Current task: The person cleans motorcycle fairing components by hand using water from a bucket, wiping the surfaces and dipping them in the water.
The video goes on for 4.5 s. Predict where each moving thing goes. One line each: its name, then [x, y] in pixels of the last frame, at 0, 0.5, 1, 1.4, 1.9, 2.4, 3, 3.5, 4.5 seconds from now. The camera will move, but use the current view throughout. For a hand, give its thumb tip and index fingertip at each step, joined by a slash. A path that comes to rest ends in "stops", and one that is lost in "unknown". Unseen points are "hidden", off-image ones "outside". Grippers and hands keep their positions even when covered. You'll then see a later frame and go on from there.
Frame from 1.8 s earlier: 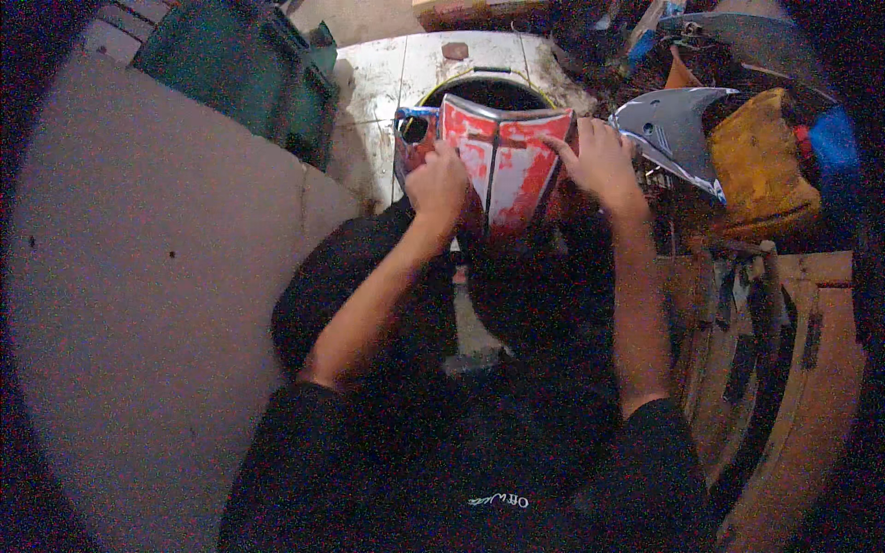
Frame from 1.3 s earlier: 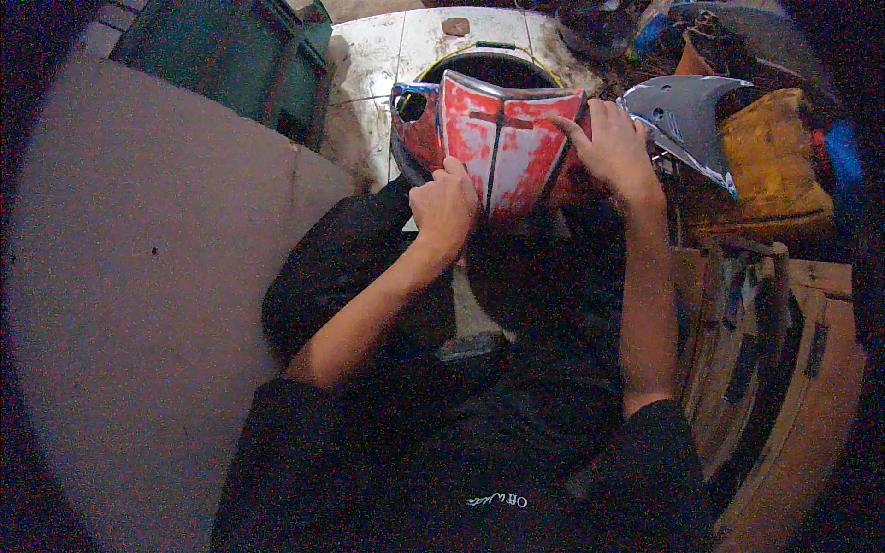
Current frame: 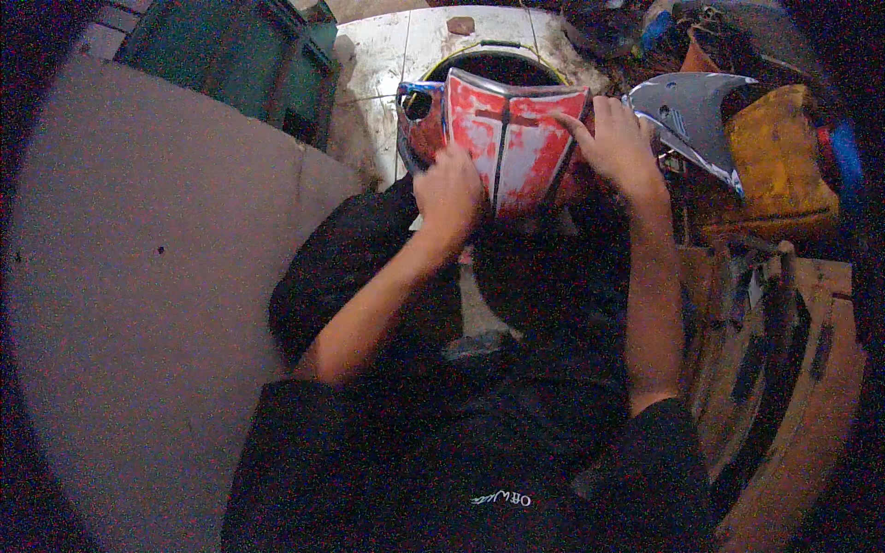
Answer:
left hand: [459, 156]/[451, 156] [449, 143]/[440, 142] [460, 153]/[448, 151] [443, 141]/[434, 143] [463, 152]/[455, 154] [459, 154]/[452, 153] [453, 141]/[446, 145] [480, 160]/[465, 164] [470, 172]/[461, 176]

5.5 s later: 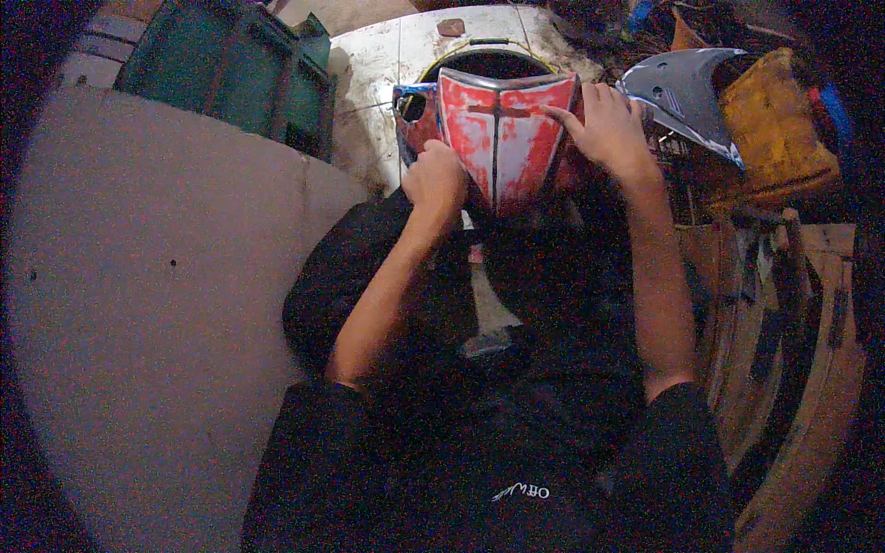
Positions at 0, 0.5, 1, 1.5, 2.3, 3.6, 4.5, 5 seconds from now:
red and grey motorcycle fairing: [505, 142] [512, 146] [507, 145] [508, 142] [565, 105] [568, 115] [570, 106] [565, 108]
small piece of sandpaper: hidden hidden [455, 157] [424, 140] hidden hidden hidden [563, 104]
left hand: [458, 159]/[447, 167] [479, 173]/[467, 182] [458, 158]/[443, 157] [437, 146]/[425, 139] [468, 132]/[467, 135] [461, 131]/[470, 135] [533, 86]/[518, 70] [581, 126]/[543, 94]
right hand: [554, 115]/[593, 93] [557, 114]/[595, 93] [553, 116]/[592, 96] [560, 98]/[591, 90] [631, 73]/[650, 100] [628, 73]/[650, 105] [613, 72]/[636, 98] [610, 73]/[634, 103]

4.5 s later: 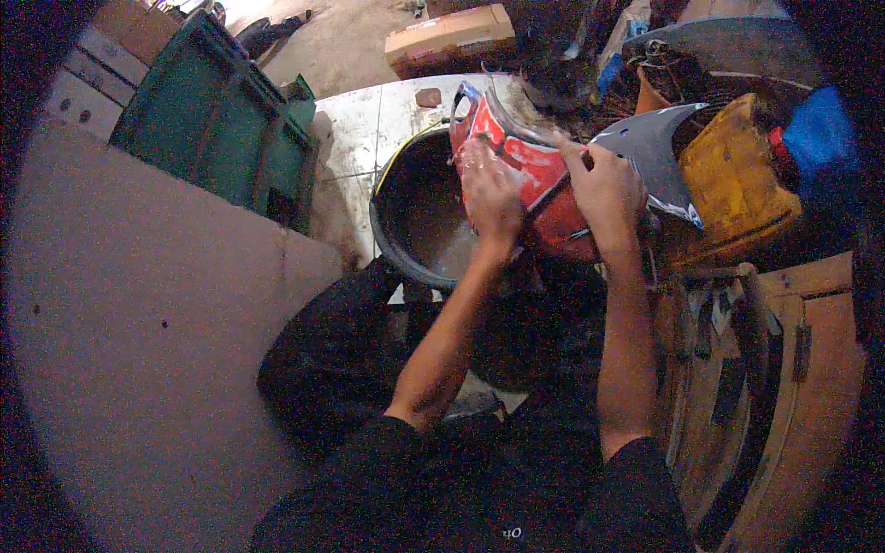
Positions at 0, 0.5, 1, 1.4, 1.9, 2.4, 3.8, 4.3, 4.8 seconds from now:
red and grey motorcycle fairing: [526, 177] [521, 179] [516, 181] [513, 181] [516, 180] [523, 181] [498, 188] [488, 186] [497, 183]
small piece of sandpaper: hidden [520, 175] hidden hidden hidden [437, 162] hidden hidden [431, 158]
left hand: [494, 158]/[481, 143] [536, 194]/[502, 167] [507, 183]/[486, 159] [467, 177]/[460, 164] [432, 198]/[436, 199] [421, 168]/[429, 157] [457, 178]/[463, 170] [453, 197]/[462, 197] [430, 164]/[431, 156]
right hand: [562, 141]/[586, 161] [559, 143]/[585, 165] [552, 146]/[579, 154] [548, 143]/[577, 159] [554, 141]/[577, 155] [548, 138]/[570, 148] [539, 144]/[553, 165] [525, 141]/[543, 160] [525, 137]/[540, 156]

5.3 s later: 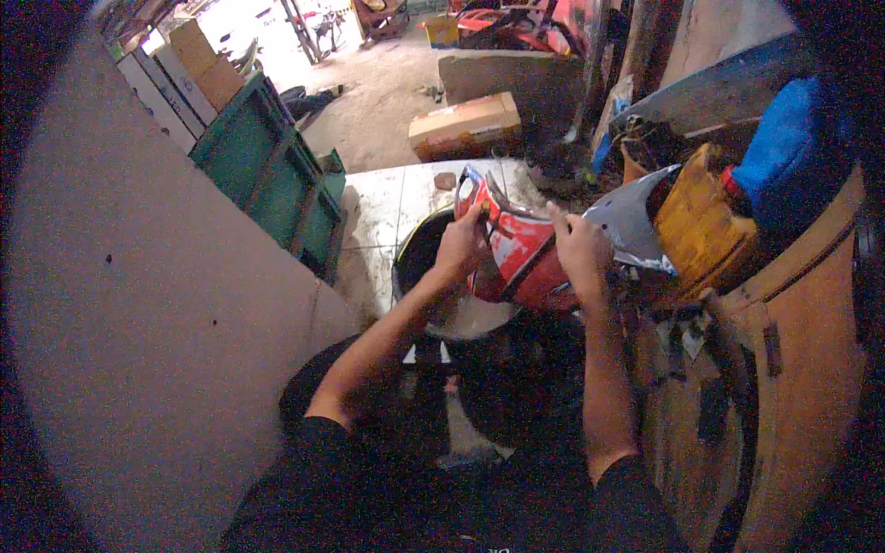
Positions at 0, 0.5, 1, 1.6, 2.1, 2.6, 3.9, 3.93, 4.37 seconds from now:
red and grey motorcycle fairing: [516, 247] [489, 275] [479, 281] [475, 281] [488, 282] [476, 287] [460, 288] [462, 289] [477, 292]
small piece of sandpaper: [483, 216] [461, 251] [461, 277] [475, 269] hidden hidden hidden hidden [435, 259]
left hand: [481, 227]/[484, 211] [460, 266]/[459, 248] [487, 313]/[468, 272] [511, 322]/[504, 279] [510, 319]/[501, 277] [491, 277]/[474, 245] [454, 278]/[434, 249] [453, 279]/[436, 249] [467, 276]/[443, 246]
right hand: [552, 206]/[565, 227] [545, 220]/[554, 241] [525, 227]/[539, 245] [523, 229]/[531, 242] [525, 232]/[531, 239] [523, 231]/[531, 247] [509, 225]/[530, 248] [505, 230]/[528, 251] [519, 230]/[538, 253]

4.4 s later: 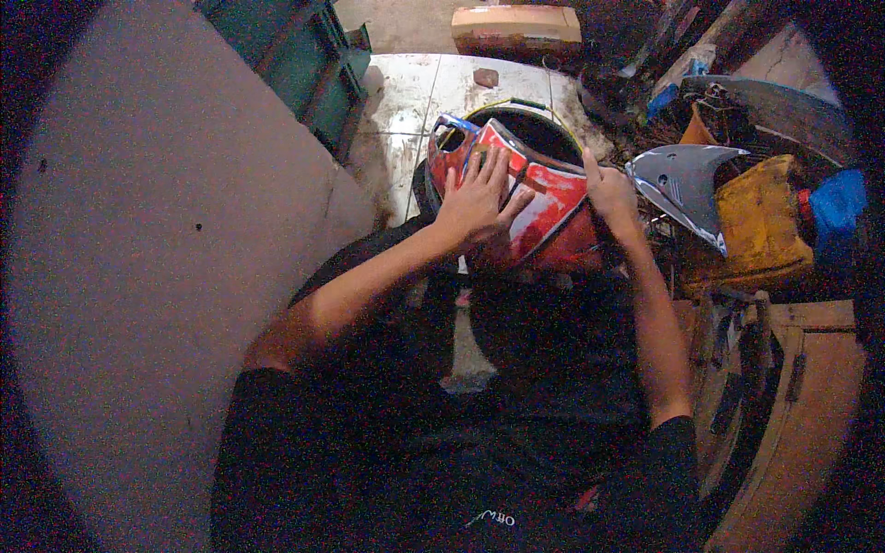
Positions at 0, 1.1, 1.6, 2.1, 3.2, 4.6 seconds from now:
small piece of sandpaper: [483, 158] hidden [466, 180] hidden [457, 169] [491, 150]
left hand: [519, 184]/[493, 144] [492, 174]/[443, 161] [513, 179]/[460, 159] [504, 159]/[449, 145] [511, 182]/[462, 145] [490, 164]/[483, 148]
right hand: [584, 150]/[590, 177] [573, 171]/[582, 172] [571, 173]/[585, 176] stops

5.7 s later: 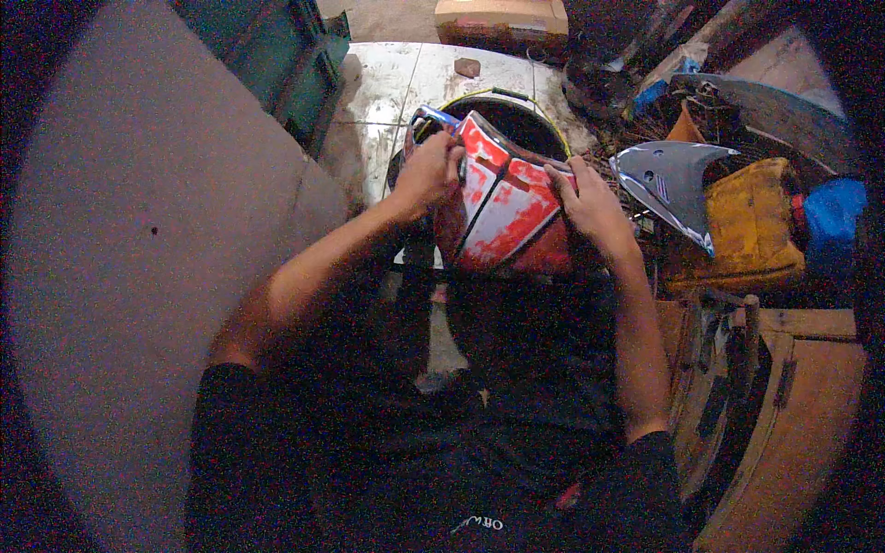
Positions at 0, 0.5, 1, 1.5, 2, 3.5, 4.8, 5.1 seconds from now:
small piece of sandpaper: [459, 160] [461, 163] [468, 160] [486, 167] [472, 168] [476, 165] [481, 166] [470, 148]
left hand: [465, 150]/[459, 150] [471, 172]/[466, 168] [476, 166]/[465, 163] [476, 171]/[480, 161] [464, 174]/[473, 167] [473, 176]/[471, 168] [471, 172]/[469, 156] [471, 161]/[457, 156]

